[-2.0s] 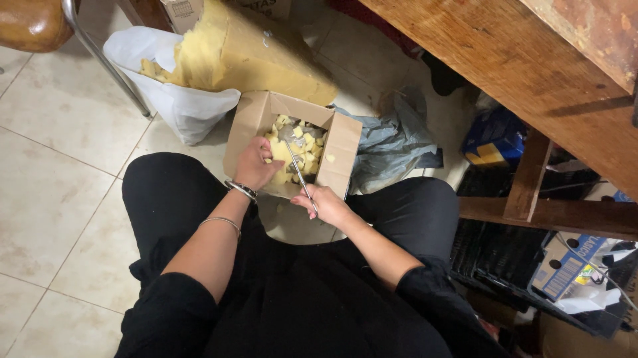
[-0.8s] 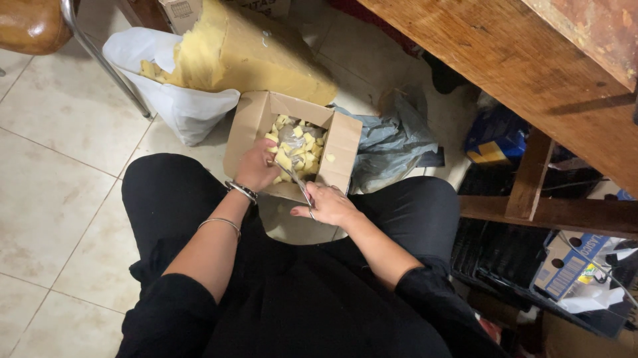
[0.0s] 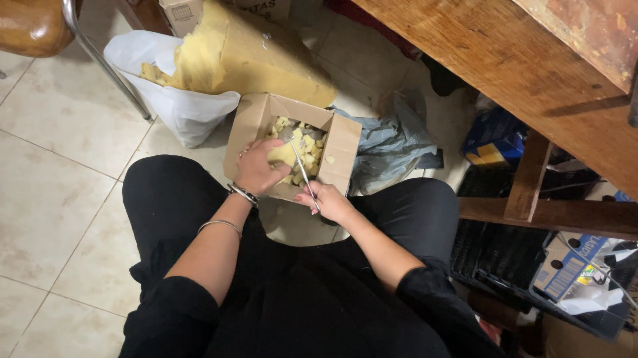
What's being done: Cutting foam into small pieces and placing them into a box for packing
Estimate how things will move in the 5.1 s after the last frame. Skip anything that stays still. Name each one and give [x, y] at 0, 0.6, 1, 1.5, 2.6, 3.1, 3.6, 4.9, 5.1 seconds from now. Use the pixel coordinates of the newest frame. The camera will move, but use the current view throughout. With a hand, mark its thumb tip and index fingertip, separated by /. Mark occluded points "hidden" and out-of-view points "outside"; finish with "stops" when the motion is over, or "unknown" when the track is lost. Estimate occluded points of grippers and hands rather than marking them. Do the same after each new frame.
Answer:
metal scissors: [304, 176] [300, 179] [298, 180] [301, 179] [298, 182] [298, 186] [296, 185] [325, 150] [321, 149]
hand-sized yellow foam piece: [282, 155] [278, 156] [274, 158] [274, 157] [279, 164] [277, 165] [277, 167] [293, 159] [294, 162]
left hand: [289, 168]/[282, 144] [283, 165]/[278, 149] [276, 166]/[274, 152] [273, 164]/[273, 148] [284, 172]/[279, 129] [281, 171]/[269, 129] [278, 174]/[266, 131] [306, 171]/[285, 136] [304, 172]/[295, 144]
right hand: [297, 196]/[307, 199] [293, 200]/[304, 204] [292, 202]/[303, 207] [293, 203]/[305, 204] [292, 207]/[308, 205] [291, 207]/[304, 208] [289, 207]/[301, 212] [305, 177]/[309, 165] [306, 179]/[310, 166]

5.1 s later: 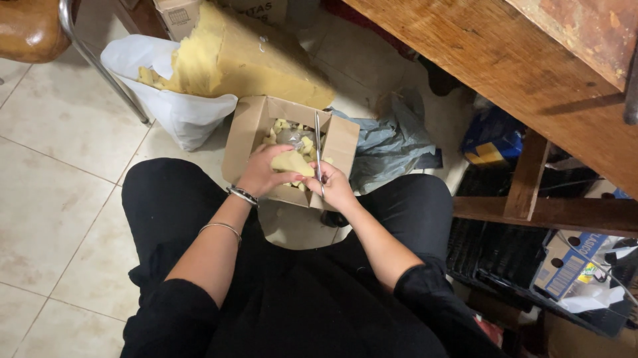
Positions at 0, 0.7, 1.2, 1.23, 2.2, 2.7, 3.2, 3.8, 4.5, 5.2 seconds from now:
metal scissors: [319, 150] [318, 161] [300, 181] stops
hand-sized yellow foam piece: [292, 163] [284, 155] [279, 154] [279, 154] [278, 159] stops
left hand: [302, 173]/[294, 145] [284, 159]/[276, 143] [276, 158]/[269, 142] [276, 158]/[270, 142] [280, 160]/[275, 148] [280, 159]/[273, 147] [277, 159]/[271, 146] [279, 159]/[271, 145] [278, 158]/[272, 145] [282, 157]/[267, 147]
right hand: [304, 180]/[308, 167] [302, 179]/[304, 175] [291, 209]/[301, 199] [291, 209]/[302, 200] [291, 205]/[302, 204] [290, 204]/[301, 206] [290, 203]/[301, 205] [289, 203]/[301, 205] [287, 204]/[299, 206] [291, 204]/[304, 199]

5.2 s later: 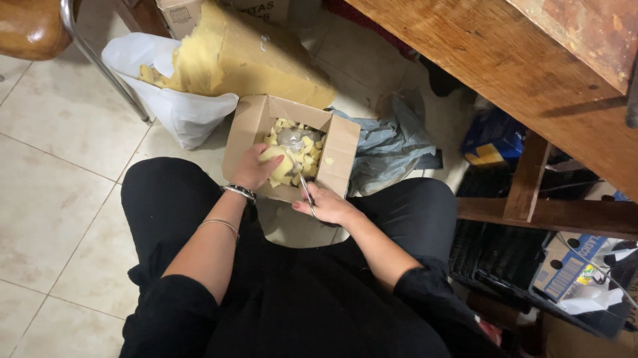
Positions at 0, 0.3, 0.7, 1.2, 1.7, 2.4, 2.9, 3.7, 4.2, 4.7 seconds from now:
hand-sized yellow foam piece: [277, 161] [280, 164] [283, 175] [281, 174] [278, 172] [280, 163] [278, 166] [280, 176] stops
left hand: [283, 156]/[268, 146] [279, 155]/[266, 148] [285, 167]/[280, 159] [284, 164]/[277, 159] [284, 170]/[276, 157] [293, 164]/[283, 157] [286, 165]/[276, 165] [282, 172]/[272, 161] [286, 167]/[272, 155] [290, 172]/[282, 165]

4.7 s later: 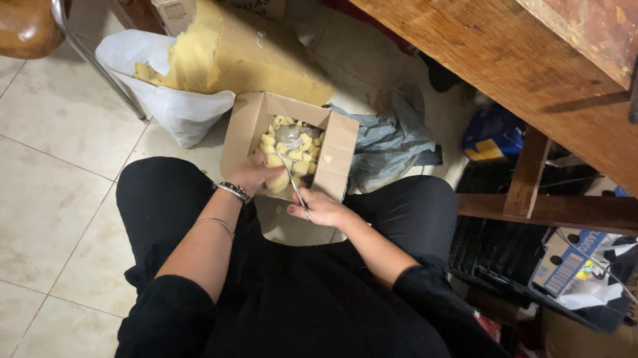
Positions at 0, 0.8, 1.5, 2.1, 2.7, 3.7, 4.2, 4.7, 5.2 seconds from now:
hand-sized yellow foam piece: [276, 172] [270, 170] [268, 162] [277, 164] [269, 163] [275, 169] [270, 157] [281, 167] [275, 166]
left hand: [289, 169]/[281, 163] [275, 160]/[272, 150] [273, 157]/[268, 145] [283, 165]/[271, 153] [273, 161]/[265, 152] [282, 171]/[267, 158] [272, 156]/[264, 144] [286, 166]/[275, 158] [280, 162]/[268, 157]

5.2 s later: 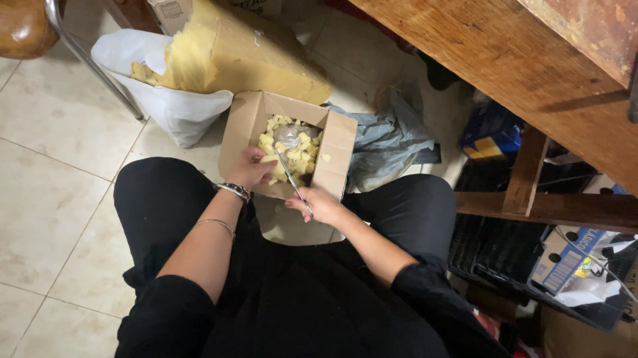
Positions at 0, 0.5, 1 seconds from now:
left hand: [278, 162]/[265, 157] [283, 173]/[272, 161] [278, 168]/[268, 157]

